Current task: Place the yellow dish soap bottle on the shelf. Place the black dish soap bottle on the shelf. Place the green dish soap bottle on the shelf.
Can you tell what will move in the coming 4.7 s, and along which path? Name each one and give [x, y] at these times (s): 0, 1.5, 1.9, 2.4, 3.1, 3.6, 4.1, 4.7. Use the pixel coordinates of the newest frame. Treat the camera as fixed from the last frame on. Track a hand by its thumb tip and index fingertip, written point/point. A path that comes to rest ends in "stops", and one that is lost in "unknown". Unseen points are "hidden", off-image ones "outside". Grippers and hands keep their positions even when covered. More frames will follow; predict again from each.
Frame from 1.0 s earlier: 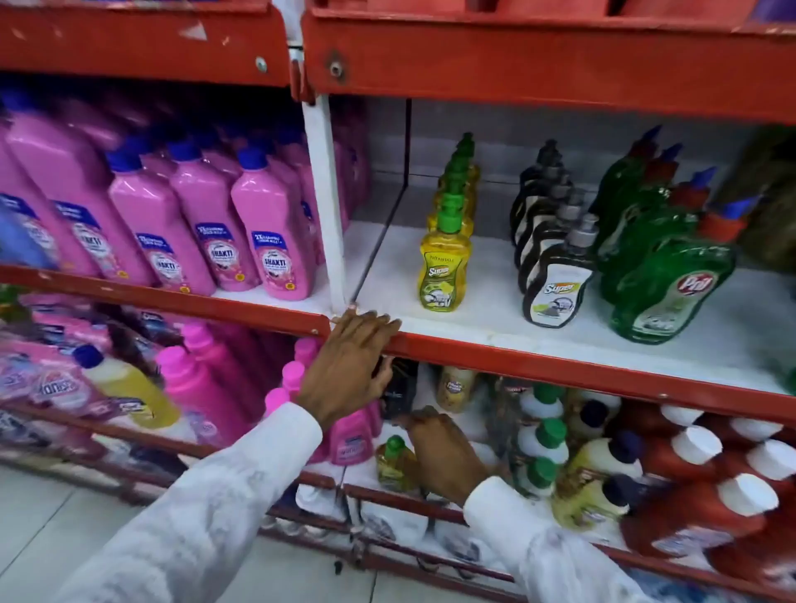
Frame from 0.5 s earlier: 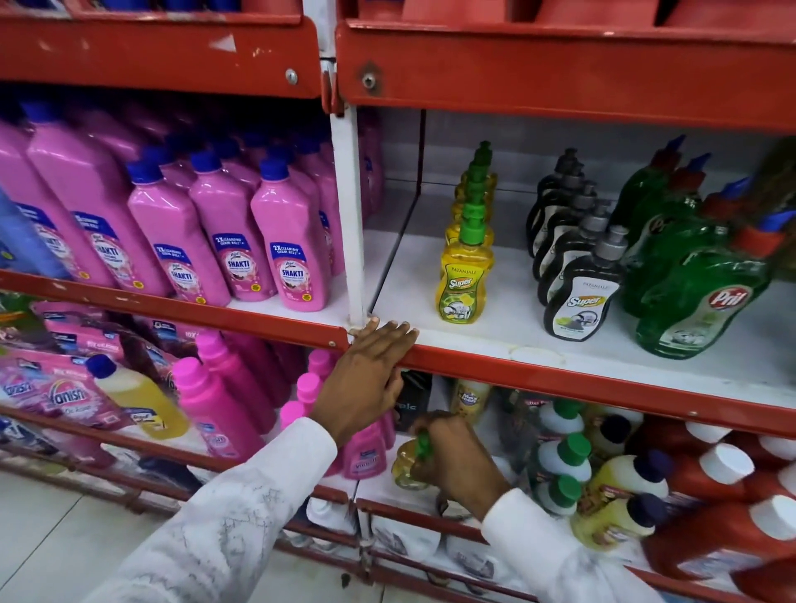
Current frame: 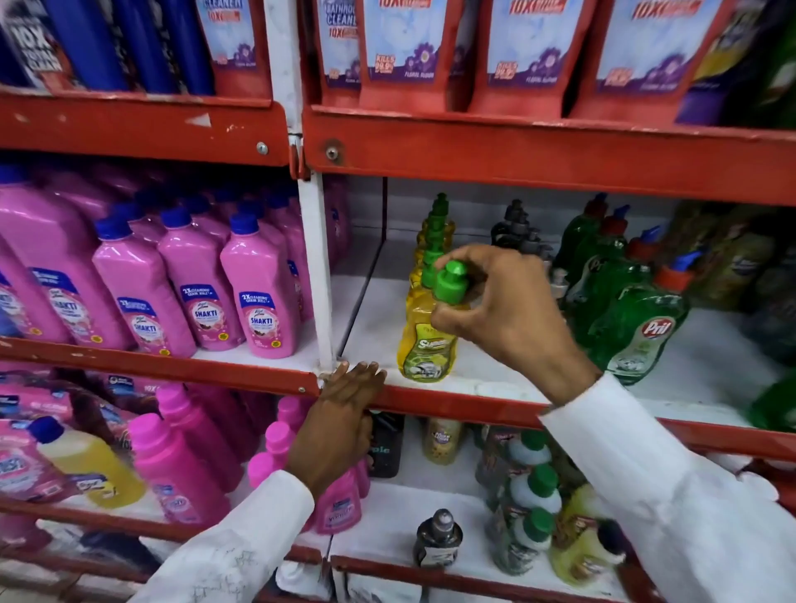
black dish soap bottle with grey cap: [438, 542] [438, 544] [517, 472] [571, 361] [543, 357] stops
green Pril dish soap bottle: [777, 405] [777, 405] [777, 405] [777, 405] [777, 405] outside outside [650, 351]
left hand: [359, 419]/[382, 372] [398, 449]/[390, 382] [440, 446]/[431, 390] [482, 452]/[485, 396] [517, 462]/[506, 403] [524, 457]/[519, 401] [527, 457]/[517, 402] [521, 463]/[520, 404]
right hand: [437, 315]/[436, 272] [444, 534]/[435, 516] [528, 481]/[523, 431] [570, 338]/[584, 296] [575, 335]/[592, 300] [761, 382]/outside [757, 361]/outside [610, 351]/[679, 348]

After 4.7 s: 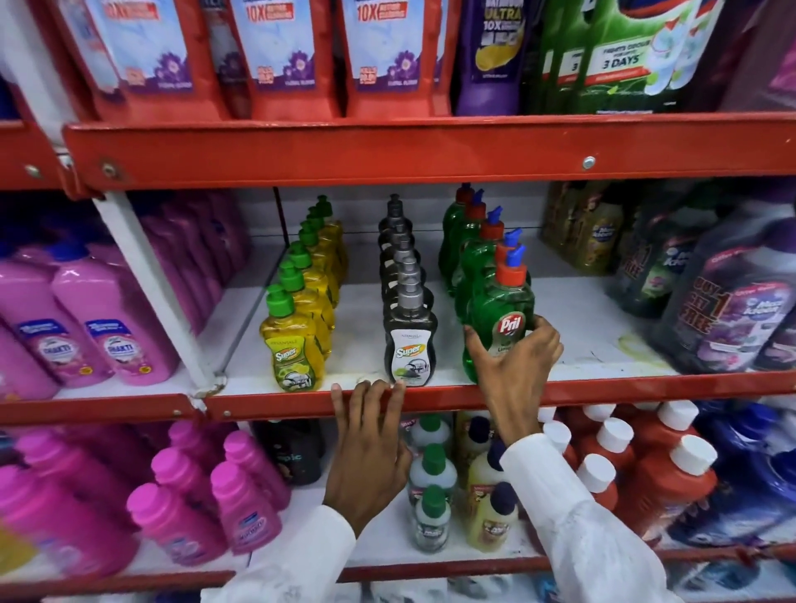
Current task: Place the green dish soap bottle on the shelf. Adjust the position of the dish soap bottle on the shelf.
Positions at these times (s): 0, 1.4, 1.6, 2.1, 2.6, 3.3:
left hand: [402, 448]/[397, 391] [491, 362]/[476, 334] [460, 372]/[463, 346] [394, 375]/[389, 349] [369, 374]/[373, 350] [279, 379]/[280, 350]
right hand: [467, 328]/[527, 316] [520, 365]/[529, 342] [526, 363]/[553, 350] [427, 370]/[431, 345] [431, 369]/[438, 343] [312, 378]/[315, 350]

